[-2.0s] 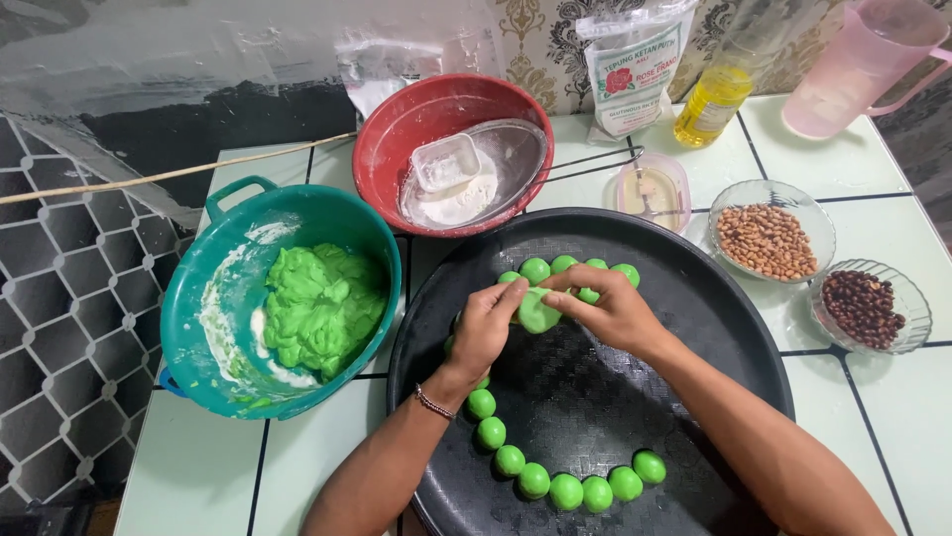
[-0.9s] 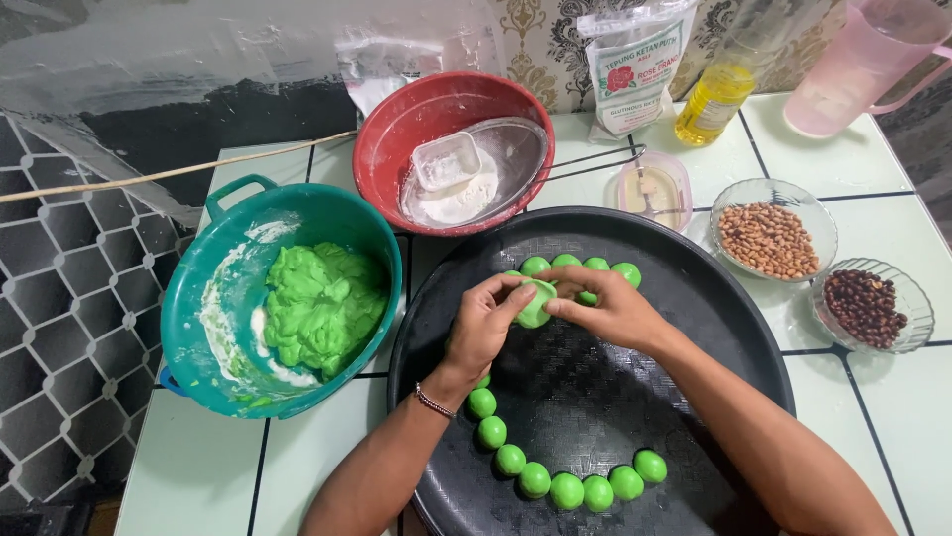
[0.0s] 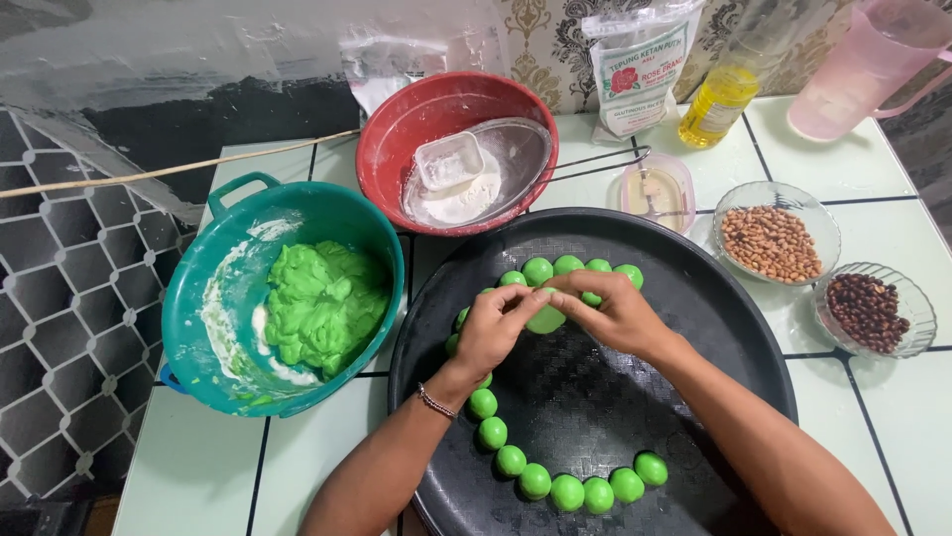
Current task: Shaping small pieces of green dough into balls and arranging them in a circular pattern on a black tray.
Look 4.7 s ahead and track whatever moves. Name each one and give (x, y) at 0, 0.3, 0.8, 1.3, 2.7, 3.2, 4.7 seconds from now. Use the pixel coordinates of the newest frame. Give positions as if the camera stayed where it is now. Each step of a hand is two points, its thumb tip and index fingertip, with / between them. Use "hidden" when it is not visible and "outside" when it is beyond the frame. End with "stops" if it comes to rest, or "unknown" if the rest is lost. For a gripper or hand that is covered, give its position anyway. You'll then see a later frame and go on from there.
left hand: (549, 291)/(549, 301) (522, 277)/(536, 287) (528, 283)/(534, 278) (539, 294)/(539, 280) (546, 296)/(543, 272) (536, 292)/(534, 275) (522, 281)/(530, 271)
right hand: (546, 296)/(532, 285) (553, 294)/(538, 276) (557, 284)/(544, 277) (559, 282)/(546, 277) (556, 287)/(547, 280) (559, 277)/(547, 269) (547, 296)/(535, 276)

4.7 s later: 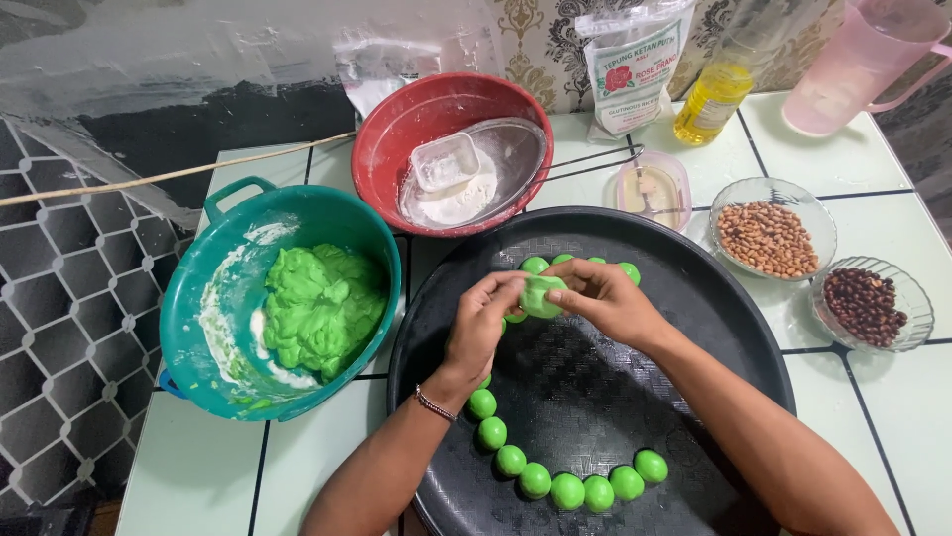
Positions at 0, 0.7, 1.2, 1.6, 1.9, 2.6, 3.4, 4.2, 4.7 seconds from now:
left hand: (520, 281)/(529, 271) (528, 291)/(525, 267) (536, 296)/(513, 251) (520, 284)/(505, 252) (473, 258)/(545, 266) (522, 277)/(563, 267) (550, 305)/(544, 273) (531, 290)/(530, 269) (534, 291)/(532, 274)
right hand: (545, 295)/(534, 276) (548, 290)/(534, 287) (557, 283)/(540, 283) (550, 294)/(540, 275) (534, 320)/(526, 300) (548, 305)/(543, 257) (559, 283)/(552, 271) (546, 294)/(537, 270) (546, 301)/(541, 270)

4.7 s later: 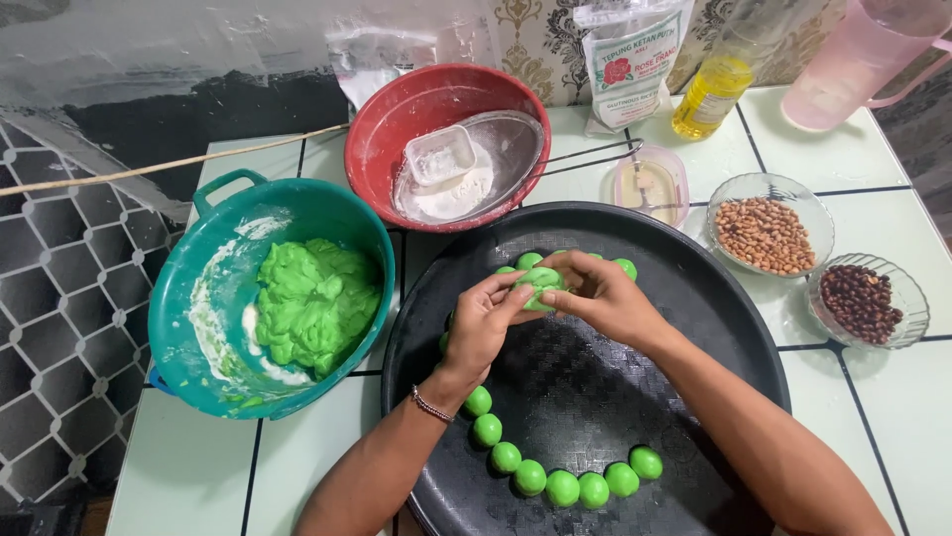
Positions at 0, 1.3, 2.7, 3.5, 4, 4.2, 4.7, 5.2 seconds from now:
small piece of green dough: (540, 287) (541, 294) (541, 291) (538, 289) (529, 326) (543, 312) (517, 284) (537, 289)
left hand: (532, 288)/(529, 270) (537, 291)/(532, 275) (542, 298)/(537, 276) (503, 265)/(534, 265) (491, 258)/(562, 287) (498, 256)/(566, 284) (450, 247)/(528, 251) (487, 271)/(535, 252)
right hand: (544, 298)/(539, 266) (551, 289)/(545, 268) (554, 282)/(547, 258) (550, 288)/(548, 274) (540, 314)/(533, 273) (546, 302)/(540, 269) (514, 328)/(510, 292) (523, 317)/(533, 310)

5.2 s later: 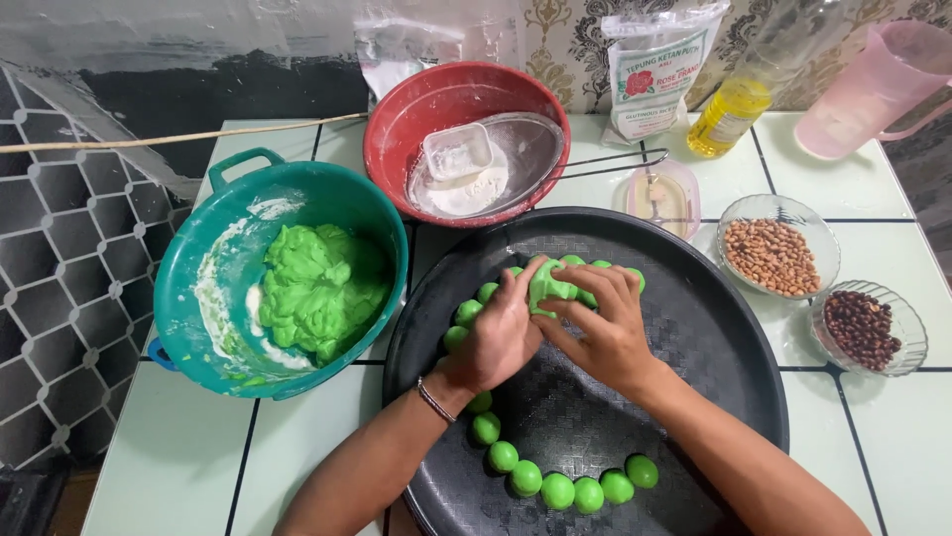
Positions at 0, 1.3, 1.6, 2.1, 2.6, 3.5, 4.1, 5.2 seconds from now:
small piece of green dough: (550, 287) (557, 355) (545, 318) (522, 290) (520, 289) (517, 285) (512, 288) (514, 293)
left hand: (503, 265)/(548, 251) (488, 250)/(563, 264) (501, 251)/(569, 272) (503, 260)/(536, 246) (521, 294)/(532, 245) (523, 296)/(523, 242) (522, 286)/(520, 244) (510, 269)/(527, 248)
right hand: (535, 315)/(545, 308) (567, 328)/(556, 311) (560, 293)/(549, 268) (534, 329)/(527, 283) (536, 326)/(533, 298) (536, 330)/(520, 276) (539, 323)/(525, 271) (539, 324)/(521, 283)

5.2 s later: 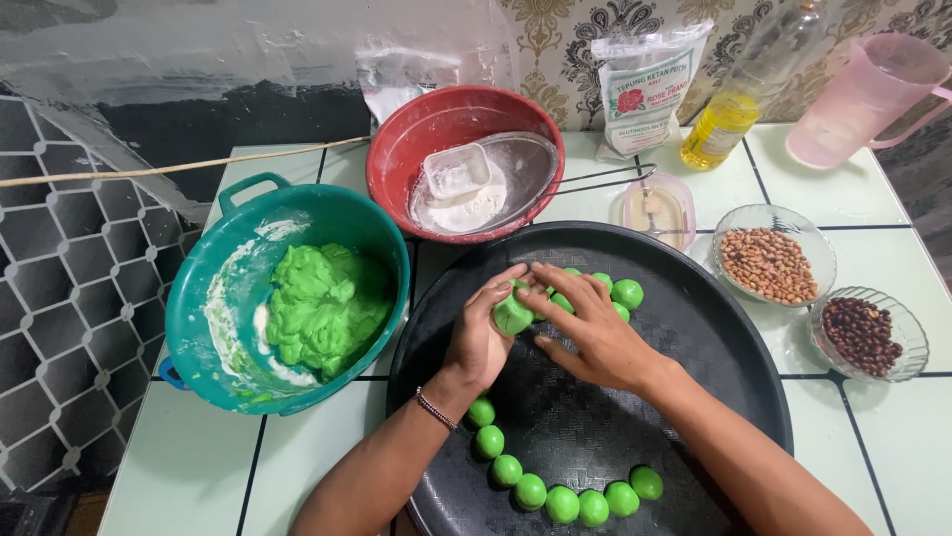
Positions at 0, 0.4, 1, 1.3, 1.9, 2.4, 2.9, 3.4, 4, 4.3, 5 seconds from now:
small piece of green dough: (513, 308) (515, 308) (520, 312) (517, 315) (515, 310) (514, 305) (521, 312) (521, 310) (537, 336) stops
left hand: (509, 285)/(525, 263) (502, 279)/(529, 263) (525, 305)/(534, 265) (516, 293)/(530, 267) (517, 303)/(523, 263) (521, 313)/(522, 258) (501, 276)/(537, 266) (494, 271)/(540, 269) (511, 278)/(563, 301) stops
right hand: (538, 338)/(519, 298) (538, 337)/(519, 294) (543, 332)/(527, 287) (541, 331)/(521, 297) (543, 330)/(531, 285) (572, 305)/(560, 264) (739, 270)/(745, 262) (763, 249)/(762, 245) (577, 310)/(567, 313) (542, 339)/(526, 341) (547, 326)/(540, 326)

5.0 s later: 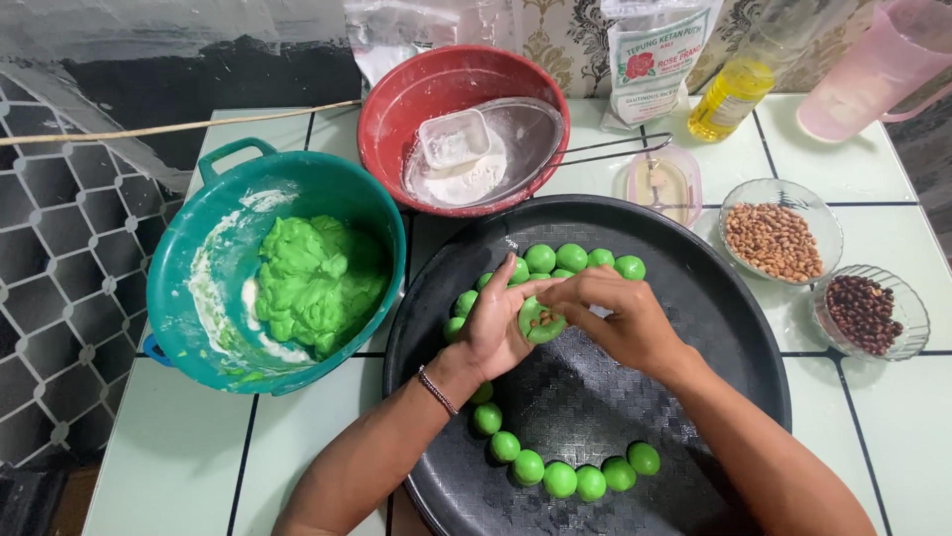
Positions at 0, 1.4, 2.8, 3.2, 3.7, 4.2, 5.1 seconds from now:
small piece of green dough: (541, 319) (525, 291) (539, 298) (545, 294) (544, 296) (555, 285) (540, 274)
pinch of light brown peanuts: (543, 317) (527, 291) hidden hidden hidden hidden hidden
left hand: (515, 256)/(569, 281) (526, 300)/(544, 251) (508, 264)/(554, 251) (549, 306)/(543, 244) (532, 278)/(534, 242) (555, 290)/(563, 272) (540, 283)/(548, 255)
right hand: (549, 306)/(542, 307) (769, 199)/(768, 186) (542, 320)/(539, 306) (560, 296)/(558, 260) (550, 303)/(552, 287) (574, 286)/(578, 244) (572, 286)/(570, 267)

